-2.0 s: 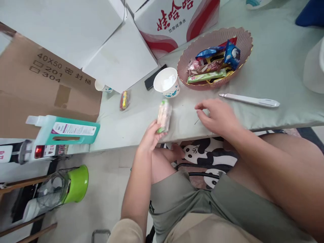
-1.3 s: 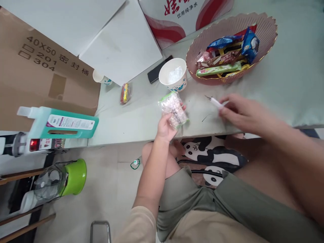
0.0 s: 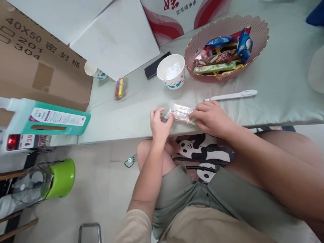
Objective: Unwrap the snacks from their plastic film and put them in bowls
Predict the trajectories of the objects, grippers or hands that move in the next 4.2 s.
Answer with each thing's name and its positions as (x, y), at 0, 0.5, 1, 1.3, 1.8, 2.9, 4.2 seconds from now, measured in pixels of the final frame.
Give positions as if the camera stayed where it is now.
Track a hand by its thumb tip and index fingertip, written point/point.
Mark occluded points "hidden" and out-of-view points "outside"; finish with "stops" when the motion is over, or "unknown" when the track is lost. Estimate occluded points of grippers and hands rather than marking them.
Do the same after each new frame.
green-ended biscuit stick packets: (182, 113) (191, 112) (189, 114) (186, 114) (179, 112) (224, 40) (211, 67)
clear plastic film: (181, 113) (188, 114) (187, 116) (178, 108) (171, 100) (183, 113) (180, 110)
left hand: (171, 114)/(168, 113) (150, 113)/(150, 114) (164, 113)/(167, 115) (163, 85)/(160, 90) (155, 77)/(156, 83) (147, 89)/(148, 91) (139, 84)/(143, 93)
right hand: (197, 120)/(189, 120) (222, 101)/(215, 102) (203, 101)/(200, 105) (192, 93)/(188, 97) (180, 114)/(182, 107) (223, 60)/(228, 24) (201, 103)/(203, 80)

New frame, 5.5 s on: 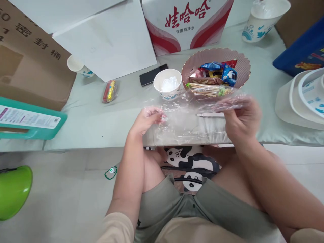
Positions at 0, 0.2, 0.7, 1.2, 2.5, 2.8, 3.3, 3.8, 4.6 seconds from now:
clear plastic film: (190, 115) (181, 123) (191, 119) (194, 117) (179, 120) (178, 116) (178, 117) (183, 116) (184, 123)
left hand: (163, 113)/(160, 111) (157, 107)/(156, 105) (153, 112)/(150, 111) (150, 105)/(156, 110) (152, 108)/(151, 107) (151, 106)/(149, 113) (150, 113)/(146, 110) (172, 121)/(168, 114) (178, 120)/(178, 114)
right hand: (217, 105)/(223, 103) (205, 116)/(208, 112) (225, 98)/(229, 97) (232, 97)/(226, 100) (203, 129)/(193, 120) (203, 117)/(198, 115) (202, 115)/(220, 93) (194, 126)/(206, 116) (190, 123)/(188, 122)

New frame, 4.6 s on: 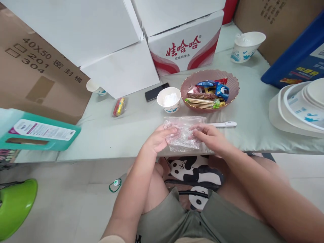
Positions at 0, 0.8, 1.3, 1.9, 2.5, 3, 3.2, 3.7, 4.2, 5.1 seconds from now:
clear plastic film: (185, 133) (177, 130) (179, 139) (181, 130) (164, 104) hidden hidden hidden hidden hidden
white utility knife: (219, 124) (219, 124) (219, 124) (219, 124) (219, 124) (219, 124) (219, 124) (208, 126) (201, 128) (182, 144)
red and yellow snack bars: (119, 107) (119, 107) (119, 107) (119, 107) (119, 107) (119, 107) (119, 107) (133, 110) (166, 130) (168, 124)
clear plastic film: (119, 107) (119, 107) (119, 107) (119, 107) (119, 107) (119, 107) (119, 107) (133, 110) (167, 130) (169, 124)
left hand: (179, 130)/(179, 125) (169, 134)/(165, 130) (171, 133)/(172, 125) (178, 129)/(179, 124) (152, 116)/(154, 119) (112, 115)/(113, 115) (108, 118)/(111, 115) (99, 118)/(108, 117) (166, 126)/(169, 121) (162, 120)/(162, 113)
right hand: (190, 133)/(189, 132) (197, 126)/(196, 127) (179, 143)/(181, 144) (181, 134)/(186, 125) (159, 90)/(163, 94) unknown

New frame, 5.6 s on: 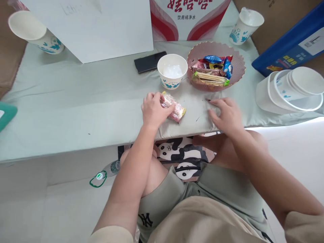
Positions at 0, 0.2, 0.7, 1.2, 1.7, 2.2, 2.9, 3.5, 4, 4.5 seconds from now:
white utility knife: (209, 101) (230, 105) stops
red and yellow snack bars: (173, 107) (174, 109) (171, 108) (176, 108) (180, 105) (187, 104) (185, 114) (176, 116) (175, 125) (177, 124)
clear plastic film: (173, 107) (174, 109) (171, 109) (176, 108) (179, 105) (182, 105) (183, 127) (185, 122) (166, 114) (164, 114)
left hand: (172, 106)/(164, 103) (169, 105)/(165, 104) (153, 91)/(150, 96) (158, 100)/(154, 96) (147, 95)/(149, 95) (143, 108)/(150, 111) (168, 122)/(173, 110) (166, 91)/(163, 95) (148, 80)/(148, 88) (142, 79)/(141, 86)
right hand: (209, 110)/(207, 104) (187, 114)/(185, 106) (187, 112)/(182, 111) (202, 109)/(201, 111) (213, 105)/(210, 108) (208, 109)/(206, 111) (209, 118)/(202, 118) (180, 122)/(168, 108) (184, 127)/(172, 116) (184, 124)/(174, 117)

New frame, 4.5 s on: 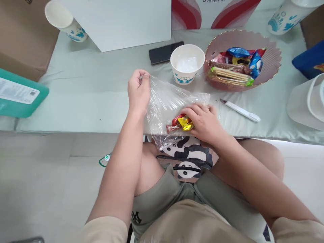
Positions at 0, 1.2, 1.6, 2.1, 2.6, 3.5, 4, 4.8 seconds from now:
red and yellow snack bars: (183, 122) (184, 127) (182, 132) (271, 57) (238, 59) stops
clear plastic film: (171, 109) hidden (169, 110) (183, 118) (186, 111) (191, 125) (196, 109) (195, 100)
right hand: (190, 124)/(181, 115) (194, 127)/(186, 124) (195, 128)/(185, 125) (246, 74)/(271, 45) (204, 114)/(209, 92) (221, 101)/(222, 104) (224, 101)/(226, 95) (218, 107)/(228, 89)

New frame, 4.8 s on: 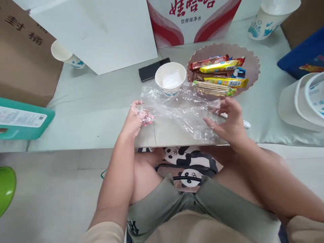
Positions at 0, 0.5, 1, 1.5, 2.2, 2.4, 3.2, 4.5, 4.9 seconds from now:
clear plastic film: (182, 113) (173, 123) (179, 131) (179, 132) (185, 138) (198, 145) (194, 140) (183, 121) (183, 122)
left hand: (151, 112)/(143, 105) (132, 115)/(142, 119) (147, 132)/(146, 134) (147, 142)/(137, 146) (173, 142)/(181, 136) (162, 131)/(170, 120) (181, 129)/(179, 129) (175, 113)/(166, 98) (177, 118)/(177, 116)
right hand: (205, 118)/(210, 101) (207, 118)/(205, 123) (208, 133)/(211, 143) (213, 134)/(219, 130) (205, 150)/(200, 139) (249, 129)/(245, 112) (204, 133)/(200, 129) (196, 118)/(203, 99) (190, 123)/(189, 119)

